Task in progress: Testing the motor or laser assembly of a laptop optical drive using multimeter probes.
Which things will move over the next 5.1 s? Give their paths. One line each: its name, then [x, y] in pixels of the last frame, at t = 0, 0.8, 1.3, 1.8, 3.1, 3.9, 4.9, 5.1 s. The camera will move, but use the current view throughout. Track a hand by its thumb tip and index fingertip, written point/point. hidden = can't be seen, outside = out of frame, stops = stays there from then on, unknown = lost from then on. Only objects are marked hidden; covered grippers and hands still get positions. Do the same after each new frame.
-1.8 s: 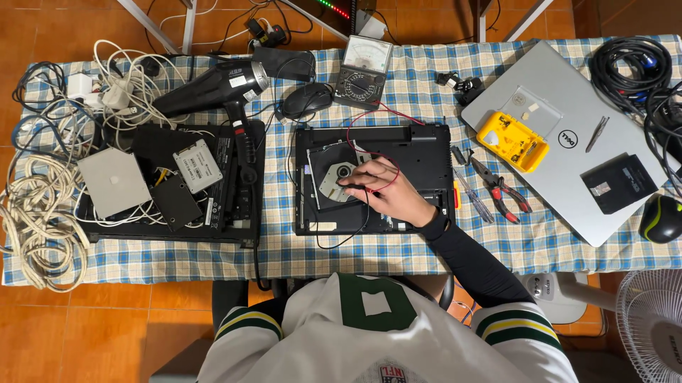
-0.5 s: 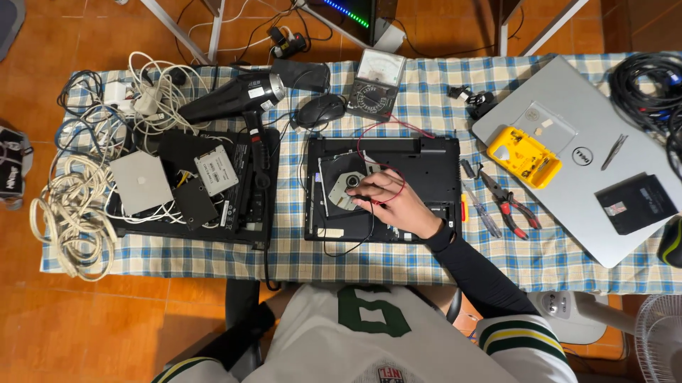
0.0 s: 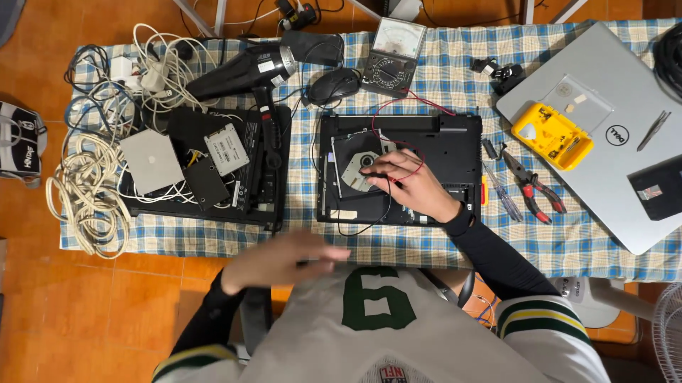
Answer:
red multimeter probe: [386, 178] [394, 168] [408, 159] [401, 161] [401, 166] stops
black multimeter probe: [374, 176] [364, 164] [341, 155] [351, 154] [351, 159] stops
left hand: [330, 268]/[345, 253] [373, 172]/[370, 162] [359, 161]/[353, 154] [359, 160]/[360, 154] [362, 167]/[363, 157] [362, 165]/[363, 156] [362, 166]/[360, 155] [363, 169]/[361, 161]
right hand: [373, 184]/[366, 172] [380, 177]/[379, 167] [388, 160]/[387, 164] [383, 163]/[383, 167] [384, 171]/[383, 171] stops

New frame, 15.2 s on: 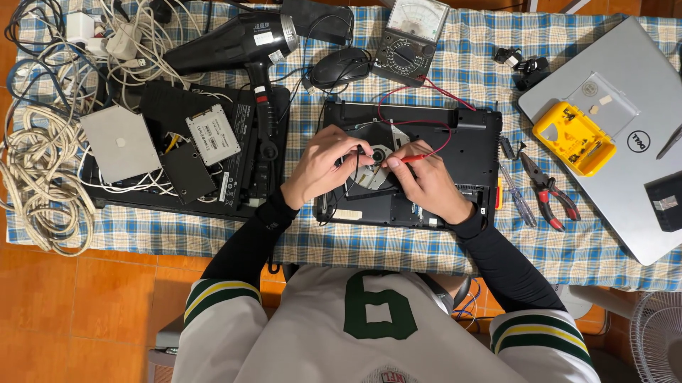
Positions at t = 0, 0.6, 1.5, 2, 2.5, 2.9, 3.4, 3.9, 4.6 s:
red multimeter probe: [410, 159] [410, 159] [410, 156] [412, 159] [408, 161] [412, 171] [379, 168] [363, 165] [364, 154]
black multimeter probe: [358, 151] [360, 152] [355, 151] [356, 151] [359, 151] [359, 170] [357, 160] [345, 169] [343, 155]
left hand: [370, 160]/[369, 151] [371, 161]/[370, 151] [362, 154]/[366, 150] [367, 159]/[368, 151] [367, 160]/[368, 151] [366, 174]/[371, 168] [369, 168]/[368, 150] [366, 168]/[359, 154] [366, 160]/[357, 143]
right hand: [390, 162]/[389, 164] [390, 162]/[389, 164] [389, 158]/[388, 160] [391, 162]/[388, 165] [389, 165]/[385, 166] [393, 171]/[386, 168] [382, 171]/[378, 144] [375, 168]/[367, 145] [377, 162]/[372, 142]

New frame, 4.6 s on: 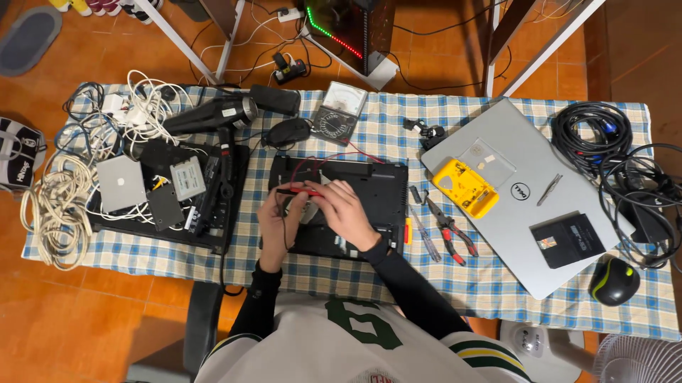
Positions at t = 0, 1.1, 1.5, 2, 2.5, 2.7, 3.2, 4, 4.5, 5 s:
red multimeter probe: [304, 191] [306, 184] [307, 188] [307, 188] [308, 183] [311, 184] [309, 182] [291, 174] [254, 144] [339, 148]
black multimeter probe: [287, 191] [279, 167] [279, 174] [279, 173] [284, 168] [287, 167] [284, 165] [262, 156] [225, 134] [313, 137]
left hand: [304, 195]/[299, 184] [302, 176]/[307, 163] [303, 178]/[308, 166] [301, 176]/[306, 165] [303, 173]/[307, 162] [304, 174]/[309, 163] [303, 172]/[308, 161] [281, 160]/[289, 151] [241, 138]/[241, 123] [337, 146]/[338, 135]
right hand: [315, 198]/[310, 182] [339, 198]/[345, 197] [338, 198]/[343, 197] [338, 196]/[341, 194] [335, 194]/[340, 191] [336, 194]/[341, 192] [341, 194]/[344, 192] [347, 190]/[350, 191] [347, 185]/[348, 187] [336, 162]/[360, 120]

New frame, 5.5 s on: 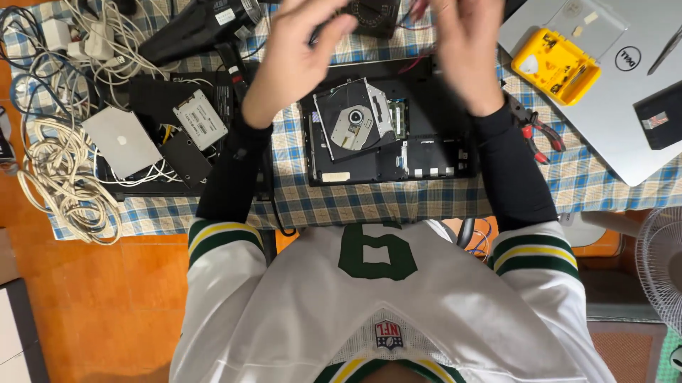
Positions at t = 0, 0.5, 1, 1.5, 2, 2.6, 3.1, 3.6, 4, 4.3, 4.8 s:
red multimeter probe: [459, 6] outside outside outside [425, 25] [436, 20] [430, 23] stops
black multimeter probe: outside outside outside outside [407, 37] [402, 41] stops
laptop optical drive: [354, 119] [354, 119] [354, 119] [354, 119] [354, 119] [354, 119] [352, 144] [354, 118] [365, 78] [364, 75] [357, 73]
left hand: [350, 25]/[346, 1] [351, 117]/[346, 82] [353, 118]/[356, 98] [355, 99]/[356, 93] [362, 74]/[358, 74] [361, 161]/[358, 108] [358, 187]/[353, 119] [362, 166]/[344, 96] [375, 142]/[330, 68] [343, 109]/[333, 71] [340, 104]/[329, 76]
right hand: outside outside outside outside [426, 35]/[429, 23] [440, 43]/[442, 6] [419, 83]/[414, 60] [387, 105]/[391, 67] [399, 86]/[387, 88] [402, 90]/[386, 82] [382, 107]/[376, 84]

